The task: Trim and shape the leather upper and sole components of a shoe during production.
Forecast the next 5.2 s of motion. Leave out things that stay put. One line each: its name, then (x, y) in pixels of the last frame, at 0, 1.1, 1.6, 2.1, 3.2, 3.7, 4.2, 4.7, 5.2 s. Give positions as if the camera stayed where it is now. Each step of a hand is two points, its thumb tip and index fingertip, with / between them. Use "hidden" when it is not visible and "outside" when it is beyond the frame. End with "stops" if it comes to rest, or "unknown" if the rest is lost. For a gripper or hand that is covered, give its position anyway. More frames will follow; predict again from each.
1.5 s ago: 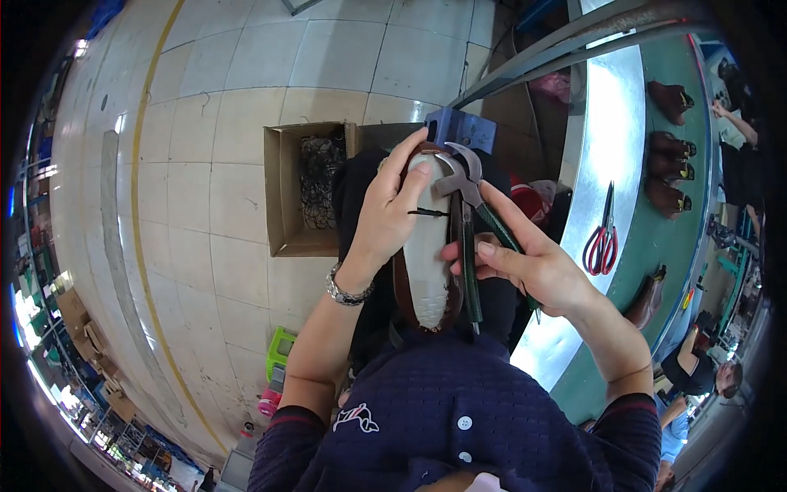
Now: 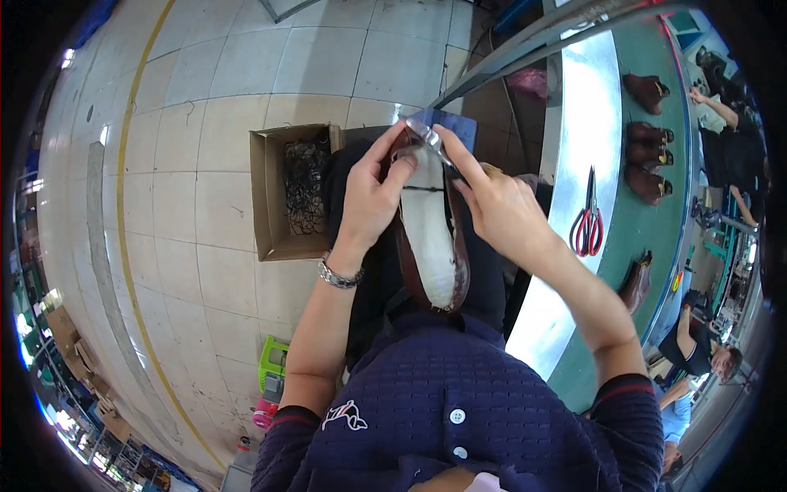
brown leather ankle boot: (430, 228) (415, 225) (428, 220) (435, 236) (468, 142) (477, 139) (468, 147) (468, 138) (459, 139)
green-handled lasting pliers: (449, 166) (568, 208) (568, 208) (568, 208) (580, 210) (567, 172) (553, 172) (586, 109) (560, 115)
red-handled scissors: (589, 215) (591, 263) (455, 277) (566, 287) (584, 272) stops
left hand: (408, 162)/(401, 125) (385, 237)/(380, 229) (423, 260)/(400, 229) (435, 195)/(434, 174) (489, 138)/(479, 99) (485, 143)/(467, 114) (472, 174)/(482, 123) (474, 159)/(479, 120) (472, 162)/(479, 122)
right hand: (467, 186)/(450, 126) (589, 280)/(573, 265) (462, 278)/(456, 304) (558, 297)/(561, 290) (579, 196)/(575, 188) (536, 178)/(527, 130) (540, 185)/(536, 141) (540, 134)/(542, 87) (537, 142)/(534, 94)

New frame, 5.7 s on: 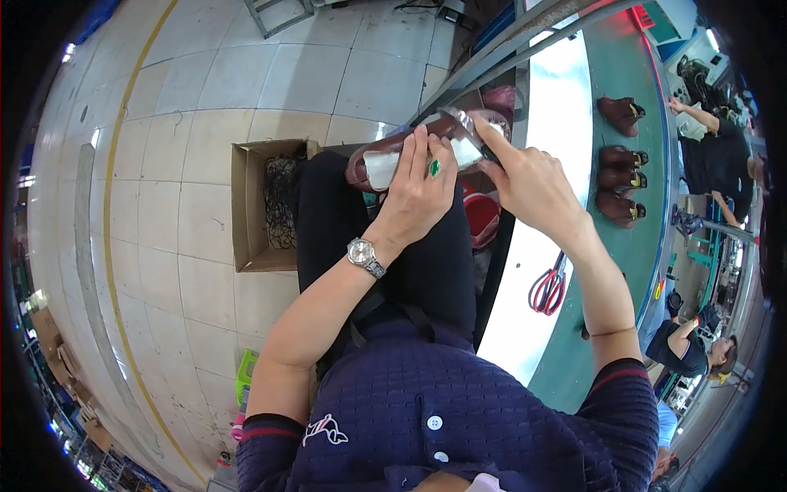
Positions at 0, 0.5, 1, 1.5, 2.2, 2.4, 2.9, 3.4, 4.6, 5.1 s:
brown leather ankle boot: (427, 153) (429, 146) (425, 152) (434, 157) (368, 228) (375, 226) (373, 228) (372, 236) (385, 223) (383, 227)
green-handled lasting pliers: (477, 141) (490, 121) (444, 143) (428, 159) (392, 264) (371, 260) (377, 259) (354, 186) (340, 289) (363, 282)
left hand: (441, 171)/(444, 137) (413, 176)/(417, 136) (401, 190)/(393, 129) (392, 190)/(374, 107) (338, 240)/(328, 226) (352, 252)/(341, 232) (356, 204)/(363, 174) (371, 214)/(364, 178) (386, 296)/(363, 235) (388, 296)/(390, 270)
right hand: (489, 162)/(478, 111) (474, 166)/(479, 104) (456, 177)/(450, 118) (442, 181)/(441, 131) (421, 284)/(399, 232) (419, 280)/(383, 233) (423, 279)/(389, 234) (406, 200)/(348, 160) (412, 297)/(343, 266) (411, 282)/(360, 257)

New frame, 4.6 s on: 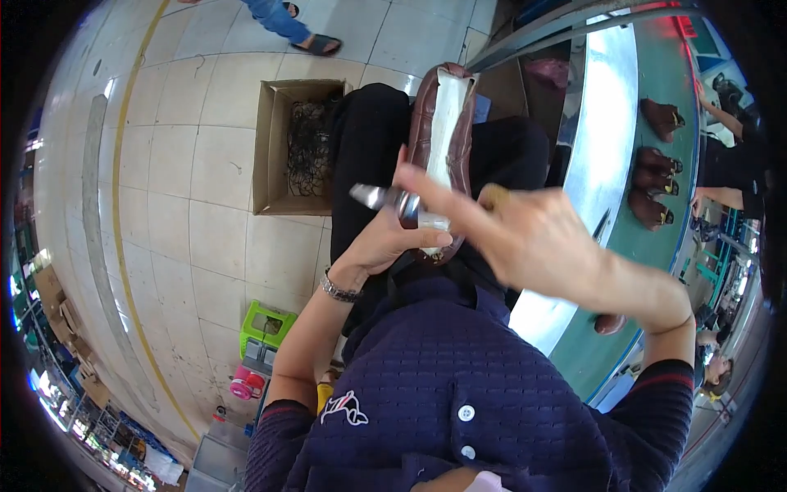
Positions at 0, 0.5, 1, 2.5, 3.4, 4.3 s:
brown leather ankle boot: (439, 160) (441, 161) (440, 159) (461, 257) (548, 234) (619, 331)
green-handled lasting pliers: (412, 207) (428, 208) (424, 176) (498, 293) (578, 236) (578, 236)
left hand: (435, 238)/(410, 172) (439, 237)/(440, 210) (437, 236)/(434, 177) (452, 224)/(462, 184) (548, 300)/(533, 286) (569, 222)/(550, 222)
right hand: (478, 233)/(414, 183) (474, 219)/(425, 181) (473, 204)/(433, 147) (491, 304)/(495, 308) (552, 196)/(535, 165) (594, 329)/(592, 317)

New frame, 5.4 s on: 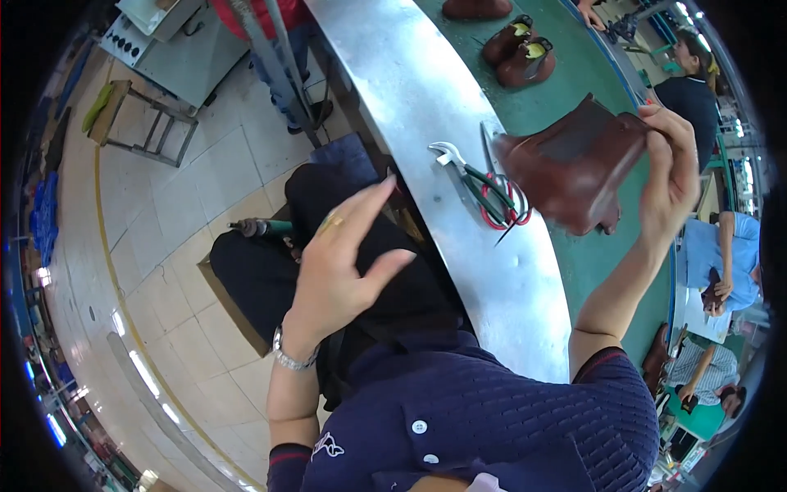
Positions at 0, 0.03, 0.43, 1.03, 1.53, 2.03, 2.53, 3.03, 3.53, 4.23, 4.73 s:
brown leather ankle boot: (572, 166) (562, 176) (309, 293) (317, 286) (289, 279) (369, 285) (276, 274) (264, 271) (253, 268) (240, 267) (239, 267)
green-handled lasting pliers: (473, 180) (473, 180) (473, 180) (473, 180) (473, 180) (473, 180) (474, 172) (475, 165) (259, 173) (222, 184) (259, 231)
thin black tie: (505, 232) (493, 251) (332, 382) (352, 353) (335, 353) (398, 344) (282, 291) (236, 244) (235, 246) (230, 249) (229, 252)
left hand: (394, 257)/(383, 205) (406, 262)/(399, 190) (344, 329)/(292, 262) (361, 332)/(297, 279) (337, 323)/(267, 277) (379, 313)/(382, 271) (301, 298)/(259, 258) (246, 248)/(247, 238) (218, 230)/(211, 210) (217, 226)/(207, 218) (215, 245)/(207, 233)
right hand: (642, 124)/(641, 114) (646, 129)/(643, 117) (265, 236)/(262, 230) (303, 225)/(294, 213) (455, 183)/(462, 155) (386, 251)/(372, 223) (396, 169)/(398, 131) (480, 175)/(478, 159) (260, 229)/(256, 179) (233, 199)/(218, 169) (258, 248)/(249, 215)

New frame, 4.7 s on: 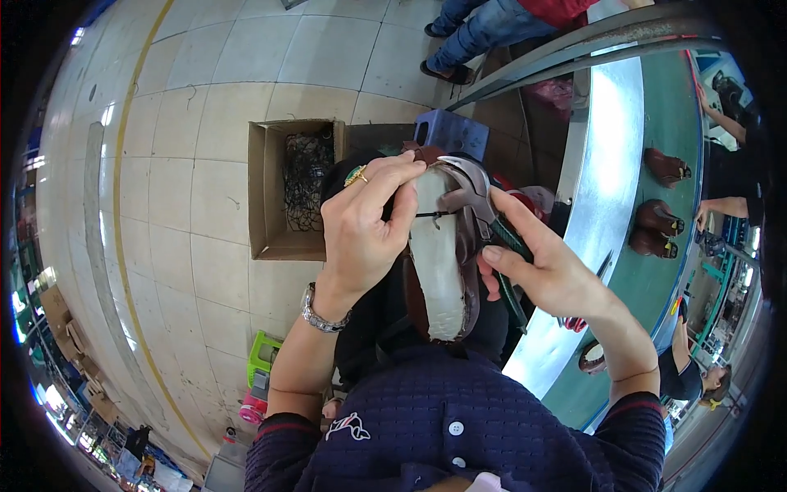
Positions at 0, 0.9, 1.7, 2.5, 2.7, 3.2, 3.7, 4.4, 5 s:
brown leather ankle boot: (440, 246) (442, 249) (449, 248) (446, 251) (414, 257) (427, 256) (435, 255) (442, 255) (446, 243)
green-handled lasting pliers: (486, 228) (516, 164) (587, 213) (580, 236) stops
red-handled scissors: (584, 307) (584, 307) (584, 307) (585, 300) (585, 300) (510, 380) (472, 349) (583, 304) (612, 321)
thin black tie: (434, 215) (433, 209) (430, 194) (431, 193) (417, 193) (423, 195) (426, 199) (450, 213) (239, 281)
left hand: (408, 183)/(417, 165) (408, 193)/(420, 173) (431, 142)/(436, 131) (440, 253)/(403, 209) (396, 247)/(376, 239) (394, 256)/(384, 266) (407, 263)/(400, 262) (438, 208)/(438, 197) (249, 288)/(235, 270)
right hand: (490, 255)/(477, 193) (506, 209)/(528, 126) (571, 223)/(593, 195) (582, 299)/(596, 298) (575, 307)/(583, 306) (545, 393)/(492, 341) (482, 300)/(468, 330) (570, 310)/(579, 304) (449, 220)/(475, 174)

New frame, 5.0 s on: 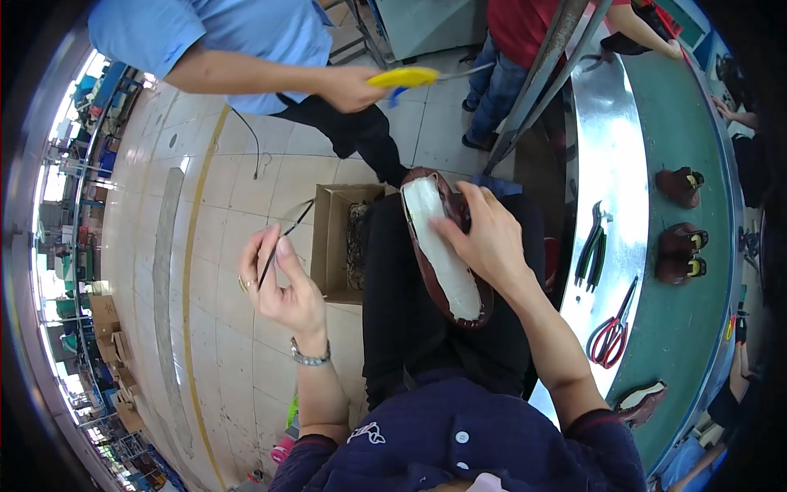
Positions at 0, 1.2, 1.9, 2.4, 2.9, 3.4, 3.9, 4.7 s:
brown leather ankle boot: (445, 246) (488, 197) (487, 185) (484, 186) (483, 187) (474, 185) (478, 178) (478, 190)
green-handled lasting pliers: (593, 246) (592, 231) (560, 231) (530, 207) (524, 158) (521, 154) (538, 225) (555, 190)
left hand: (288, 242)/(282, 229) (505, 189)/(508, 160) (502, 162)/(480, 157) (483, 215)/(491, 156) (484, 213)/(490, 172) (484, 212)/(487, 170) (503, 214)/(509, 143) (509, 222)/(508, 177)
right hand: (442, 223)/(464, 190) (577, 217)/(601, 205) (563, 237)/(558, 202) (527, 229)/(528, 186) (528, 203)/(525, 157) (523, 200)/(524, 147) (544, 207)/(535, 194) (552, 210)/(564, 167)

